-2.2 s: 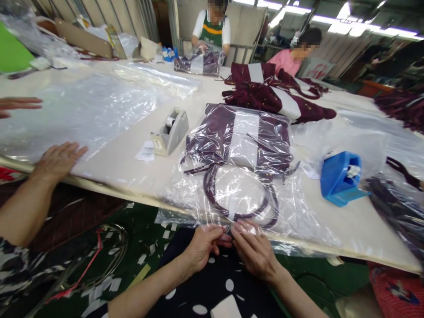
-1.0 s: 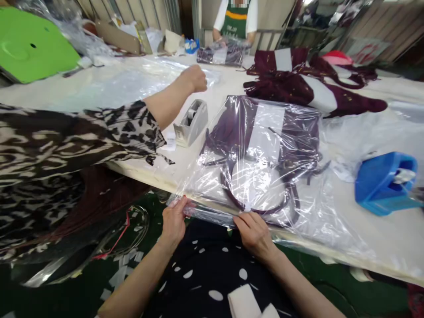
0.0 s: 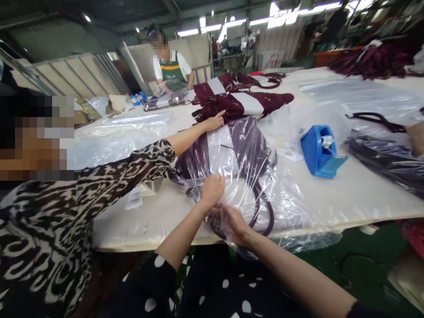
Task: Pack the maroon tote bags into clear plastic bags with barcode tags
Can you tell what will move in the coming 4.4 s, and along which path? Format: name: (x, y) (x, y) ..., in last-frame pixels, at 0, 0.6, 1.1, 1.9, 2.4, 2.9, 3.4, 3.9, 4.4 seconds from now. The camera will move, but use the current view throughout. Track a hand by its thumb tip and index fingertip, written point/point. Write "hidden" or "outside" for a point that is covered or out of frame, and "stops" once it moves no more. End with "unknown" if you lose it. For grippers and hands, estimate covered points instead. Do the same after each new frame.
left hand: (222, 177)/(225, 188) (228, 186)/(229, 190) (233, 199)/(235, 196) (226, 197)/(227, 186) stops
right hand: (221, 203)/(212, 206) (237, 193)/(237, 183) (227, 180)/(229, 184) (320, 215)/(325, 220) (341, 233)/(346, 238) (338, 246)/(342, 233) (333, 237)/(338, 236) (347, 239)/(349, 240) (307, 199)/(298, 193)

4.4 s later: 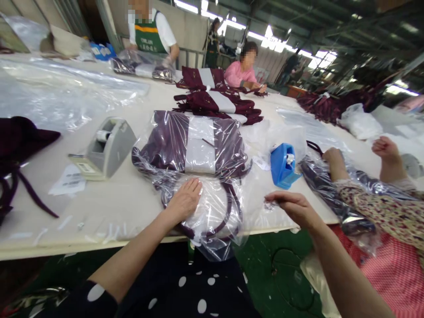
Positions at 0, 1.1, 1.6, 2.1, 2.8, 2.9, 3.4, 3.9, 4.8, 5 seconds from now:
left hand: (199, 195)/(202, 184) (196, 197)/(202, 184) (195, 196)/(200, 194) (194, 198)/(196, 201) (199, 200)/(197, 194) (198, 200)/(198, 194) (200, 198)/(199, 192) (200, 198)/(199, 192) (200, 198)/(199, 194) (199, 200)/(198, 195)
right hand: (274, 206)/(267, 200) (194, 175)/(192, 179) (195, 176)/(193, 179) (190, 180)/(189, 180) (199, 171)/(198, 169) (225, 166)/(224, 165) unknown

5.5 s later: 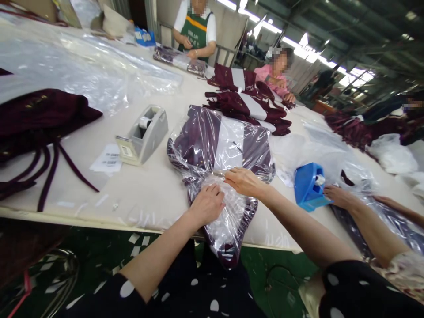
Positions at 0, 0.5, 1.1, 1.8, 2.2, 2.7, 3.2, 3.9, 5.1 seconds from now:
right hand: (226, 180)/(228, 182) (219, 177)/(222, 174) (216, 178)/(219, 172) (220, 175)/(222, 164) (222, 175)/(226, 168) (276, 167)/(275, 165) unknown

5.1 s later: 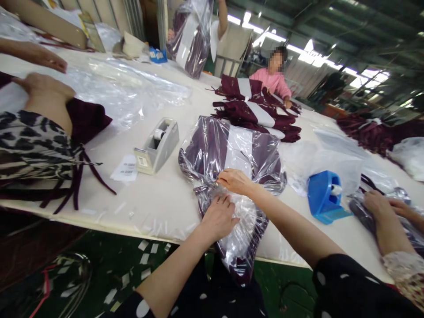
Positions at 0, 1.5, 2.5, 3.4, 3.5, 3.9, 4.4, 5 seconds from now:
left hand: (240, 218)/(233, 206) (237, 217)/(234, 206) (238, 218)/(234, 206) (238, 218)/(233, 205) (238, 218)/(233, 206) (238, 218)/(234, 206) (240, 215)/(234, 205) (245, 240)/(240, 225)
right hand: (218, 180)/(221, 182) (345, 201)/(349, 206) (334, 217)/(333, 221) (250, 184)/(253, 185) (249, 184)/(252, 184) (253, 180)/(258, 177) (241, 208)/(235, 201) (248, 207)/(241, 200)

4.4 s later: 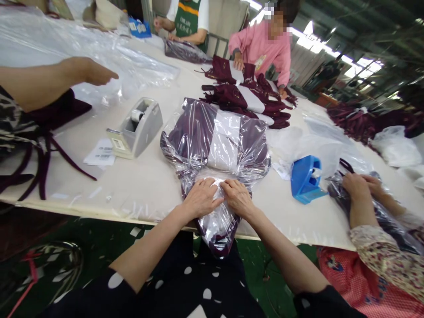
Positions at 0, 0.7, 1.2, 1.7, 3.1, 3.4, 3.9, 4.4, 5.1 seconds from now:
left hand: (222, 199)/(217, 190) (226, 221)/(222, 208) (223, 218)/(224, 207) (223, 219)/(223, 207) (224, 223)/(220, 209) (224, 223)/(221, 209) (219, 212)/(223, 200) (198, 248)/(208, 241) (208, 244)/(217, 234)

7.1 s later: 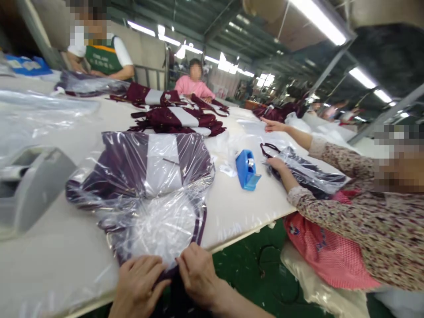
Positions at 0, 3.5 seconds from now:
right hand: (183, 257)/(183, 264) (177, 255)/(174, 254)

